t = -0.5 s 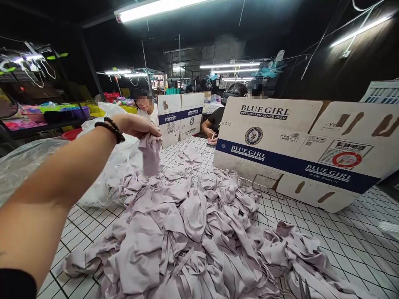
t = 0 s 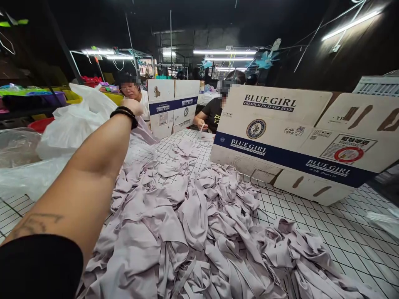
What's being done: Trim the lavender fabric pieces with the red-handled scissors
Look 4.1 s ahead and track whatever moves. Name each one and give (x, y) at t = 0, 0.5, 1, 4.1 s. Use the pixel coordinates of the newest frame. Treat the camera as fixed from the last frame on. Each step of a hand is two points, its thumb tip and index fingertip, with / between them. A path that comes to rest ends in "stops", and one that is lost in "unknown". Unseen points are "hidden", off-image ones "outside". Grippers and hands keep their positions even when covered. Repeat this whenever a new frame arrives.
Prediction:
lavender fabric piece: hidden (201, 227) outside (209, 260)

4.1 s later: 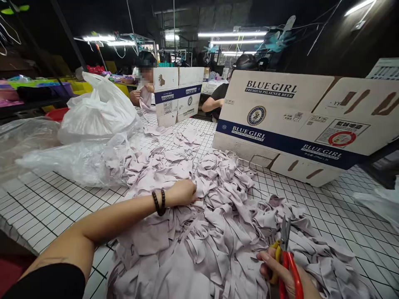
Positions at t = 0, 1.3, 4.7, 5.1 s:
red and yellow handled scissors: hidden (282, 263) (242, 282) (274, 282)
lavender fabric piece: (209, 218) (232, 259) (217, 258) (221, 256)
left hand: (203, 204)/(193, 199) outside outside outside

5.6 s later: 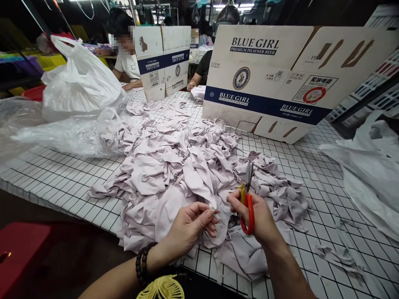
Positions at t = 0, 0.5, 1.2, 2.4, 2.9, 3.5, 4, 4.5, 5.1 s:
red and yellow handled scissors: (247, 201) (211, 192) (232, 207) (222, 215) (226, 216) (234, 191) (262, 204) (238, 132) (230, 190)
lavender fabric piece: (204, 189) (197, 188) (192, 179) (194, 181) (195, 182) (209, 185) (225, 184) (240, 200) (209, 209)
left hand: (216, 210)/(214, 214) (201, 206)/(207, 209) (194, 189)/(201, 198) (199, 195)/(202, 208) (199, 196)/(205, 207) (192, 184)/(202, 185) (203, 169)/(207, 166) (208, 200)/(194, 210) (211, 191)/(208, 202)
right hand: (225, 199)/(232, 199) (203, 193)/(205, 192) (212, 214)/(225, 206) (212, 215)/(230, 218) (212, 217)/(239, 220) (214, 191)/(221, 191) (247, 209)/(248, 202) (236, 138)/(232, 134) (209, 187)/(218, 190)

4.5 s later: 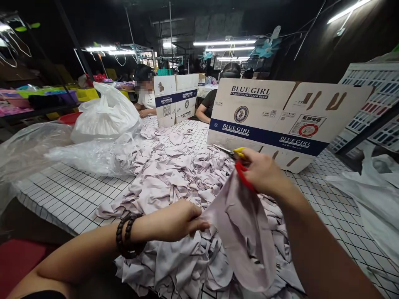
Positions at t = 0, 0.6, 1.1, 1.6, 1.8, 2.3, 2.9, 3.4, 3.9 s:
red and yellow handled scissors: (238, 163) (234, 218) (240, 229) (243, 247) (244, 247) (244, 250) (243, 251) (243, 252) (246, 254)
lavender fabric piece: (243, 228) (213, 237) (219, 228) (218, 248) (219, 249) stops
left hand: (212, 226)/(198, 237) (215, 217)/(212, 230) (218, 216)/(220, 226) (222, 224)/(222, 234) (222, 224)/(222, 235) (221, 223)/(221, 236) (222, 226)/(221, 238) (222, 226)/(218, 240) (222, 225)/(222, 238)
right hand: (237, 168)/(233, 164) (213, 214)/(222, 217) (220, 228)/(230, 228) (231, 246)/(243, 246) (231, 246)/(244, 247) (235, 249)/(246, 253) (233, 249)/(250, 259) (236, 250)/(254, 264) (235, 247)/(258, 263)

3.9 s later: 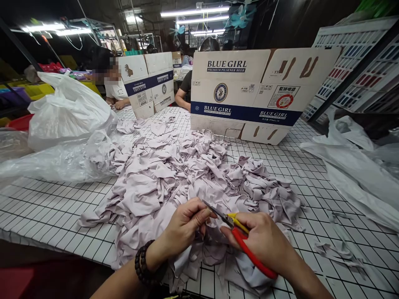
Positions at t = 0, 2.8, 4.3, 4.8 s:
red and yellow handled scissors: (236, 230) (280, 137) (205, 204) (204, 202)
lavender fabric piece: (211, 235) (233, 174) (201, 186) (206, 185)
left hand: (210, 210)/(212, 221) (213, 192)/(218, 194) (198, 207)/(198, 217) (194, 202)/(199, 211)
right hand: (225, 226)/(247, 236) (253, 142)/(248, 147) (197, 210)/(200, 204) (190, 208)/(197, 203)

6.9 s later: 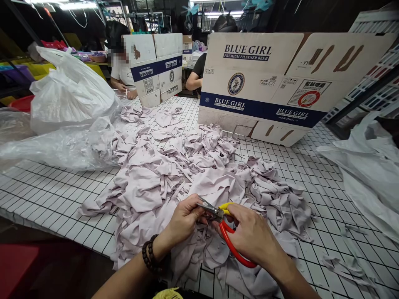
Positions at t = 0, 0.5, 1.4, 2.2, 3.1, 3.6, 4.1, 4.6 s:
red and yellow handled scissors: (224, 221) (224, 222) (248, 222) (212, 218) (241, 226) (239, 214) (241, 231) (239, 230)
lavender fabric piece: (211, 189) (210, 189) (205, 195) (198, 195) stops
left hand: (210, 206)/(208, 216) (208, 207)/(209, 217) (173, 186)/(173, 194) (200, 221)/(202, 218) (225, 219)/(228, 229) (224, 211)/(226, 221) (225, 211)/(221, 224) (222, 214)/(219, 225)
right hand: (217, 220)/(227, 225) (218, 220)/(229, 227) (232, 221)/(239, 216) (211, 223)/(212, 216) (225, 222)/(234, 220) (221, 217)/(227, 215) (230, 235)/(243, 233) (233, 230)/(238, 229)

